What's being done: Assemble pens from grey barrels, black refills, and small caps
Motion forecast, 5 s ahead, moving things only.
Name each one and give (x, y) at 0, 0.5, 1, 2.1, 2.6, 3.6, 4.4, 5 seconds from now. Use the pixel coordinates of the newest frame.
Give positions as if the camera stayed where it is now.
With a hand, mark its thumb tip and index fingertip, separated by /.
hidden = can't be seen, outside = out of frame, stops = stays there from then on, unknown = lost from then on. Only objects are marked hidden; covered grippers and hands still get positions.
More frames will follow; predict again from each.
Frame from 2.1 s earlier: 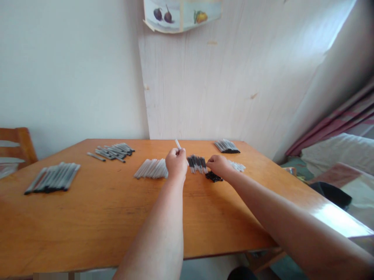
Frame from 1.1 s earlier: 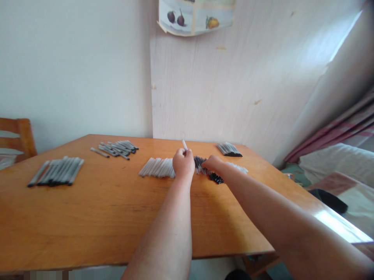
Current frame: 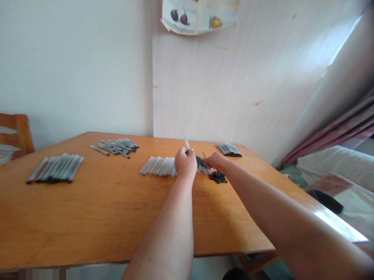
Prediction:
translucent grey pen barrel: (188, 147) (192, 149) (204, 155) (211, 167) (213, 167) (215, 165) stops
thin black ink refill: (205, 160) (225, 157) (228, 158) (229, 154) (224, 158) (220, 161) hidden hidden
left hand: (191, 150)/(191, 153) (195, 152)/(194, 155) (206, 159)/(205, 162) (216, 170)/(215, 172) (218, 169)/(220, 171) (222, 167)/(222, 166) (218, 166)/(218, 167) (218, 167)/(219, 168)
right hand: (206, 163)/(208, 165) (224, 155)/(221, 153) (236, 149)/(232, 150) (241, 148)/(239, 146) (232, 151)/(232, 152) (226, 157)/(223, 158) (229, 165)/(228, 165) (226, 176)/(226, 176)

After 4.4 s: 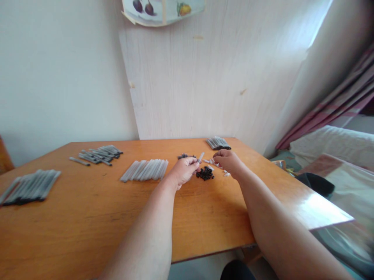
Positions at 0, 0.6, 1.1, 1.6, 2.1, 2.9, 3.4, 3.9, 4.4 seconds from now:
small black end plug: hidden hidden (211, 165) (210, 153) stops
right hand: (215, 160)/(213, 160) (213, 172)/(213, 172) (212, 170)/(213, 172) (210, 154)/(211, 155) (211, 156)/(211, 154) (210, 157)/(210, 155) (210, 155)/(209, 155) (210, 156)/(209, 158) (208, 155)/(212, 160)

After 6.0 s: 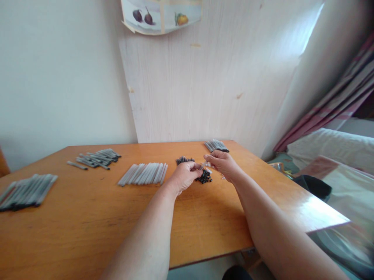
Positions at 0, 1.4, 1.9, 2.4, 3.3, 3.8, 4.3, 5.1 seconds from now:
translucent grey pen barrel: (202, 166) (190, 156) (185, 163) (183, 160) stops
small black end plug: (207, 159) (187, 145) (181, 148) (174, 151) hidden hidden hidden hidden
left hand: (204, 173)/(205, 170) (194, 158)/(193, 157) (179, 150)/(177, 153) (173, 149)/(175, 151) (174, 152)/(171, 153) stops
right hand: (205, 156)/(210, 162) (191, 173)/(195, 173) (189, 177)/(194, 176) (191, 168)/(192, 174) (189, 170)/(192, 170) (193, 163)/(190, 172) (190, 168)/(192, 171) (194, 164)/(193, 172)

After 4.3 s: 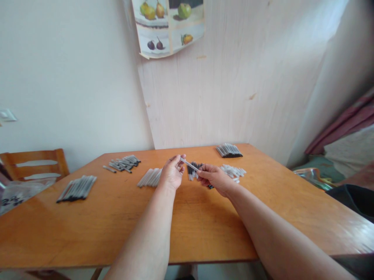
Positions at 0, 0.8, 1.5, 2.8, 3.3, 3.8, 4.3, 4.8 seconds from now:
left hand: (181, 157)/(178, 157) (181, 156)/(179, 156) (182, 156)/(180, 156) (182, 156)/(182, 156) (195, 161)/(195, 162) (189, 159)/(189, 161) stops
right hand: (197, 173)/(200, 176) (201, 169)/(200, 177) (201, 168)/(201, 177) (203, 166)/(202, 175) (204, 164)/(202, 173) (232, 164)/(230, 162) (232, 170)/(229, 166) (232, 171)/(230, 168)

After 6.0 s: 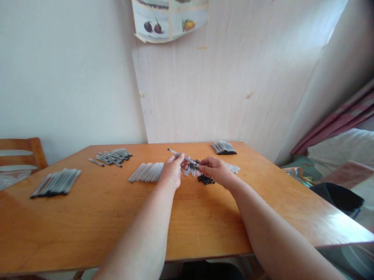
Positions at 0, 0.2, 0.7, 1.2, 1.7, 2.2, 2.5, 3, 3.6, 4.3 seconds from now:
translucent grey pen barrel: (182, 157) (182, 157) (184, 158) (184, 158) (184, 159) (184, 158) (187, 157) (196, 162) (203, 156) (228, 148)
small black end plug: (168, 149) (168, 150) (170, 151) (170, 153) (170, 153) (171, 150) (180, 148) hidden hidden hidden
small translucent pen cap: (199, 165) (198, 165) (196, 164) (196, 164) (196, 165) (197, 166) (193, 167) (193, 159) (194, 149) hidden
left hand: (185, 154)/(184, 156) (185, 154)/(184, 156) (187, 155)/(186, 157) (188, 157)/(188, 159) (188, 158)/(188, 159) (187, 156)/(187, 157) (191, 158)/(190, 156) (194, 167)/(196, 163) (190, 167)/(190, 156) (190, 167)/(191, 159)
right hand: (200, 168)/(200, 168) (199, 168)/(200, 167) (198, 167)/(198, 167) (199, 166)/(199, 167) (199, 166)/(199, 168) (204, 162)/(204, 166) (205, 161)/(205, 164) (204, 161)/(207, 168) (212, 162)/(213, 166) (229, 152)/(229, 155)

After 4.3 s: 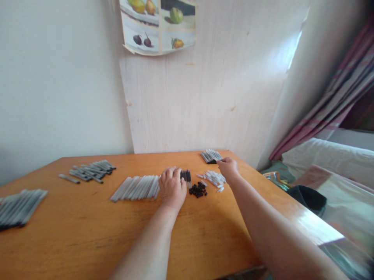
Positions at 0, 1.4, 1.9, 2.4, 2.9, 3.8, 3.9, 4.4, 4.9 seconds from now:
left hand: (182, 180)/(182, 171) (182, 180)/(183, 174) (182, 180)/(183, 174) (182, 179)/(182, 174) (182, 180)/(182, 174) (174, 175)/(176, 170) (170, 174)/(172, 168) (153, 171)/(153, 169) (160, 186)/(159, 186)
right hand: (218, 162)/(219, 165) (211, 157)/(213, 158) (211, 160)/(212, 160) (215, 160)/(216, 161) (211, 164)/(214, 164) (211, 160)/(214, 165) (209, 160)/(212, 165) (196, 174)/(199, 178) (196, 174)/(198, 179)

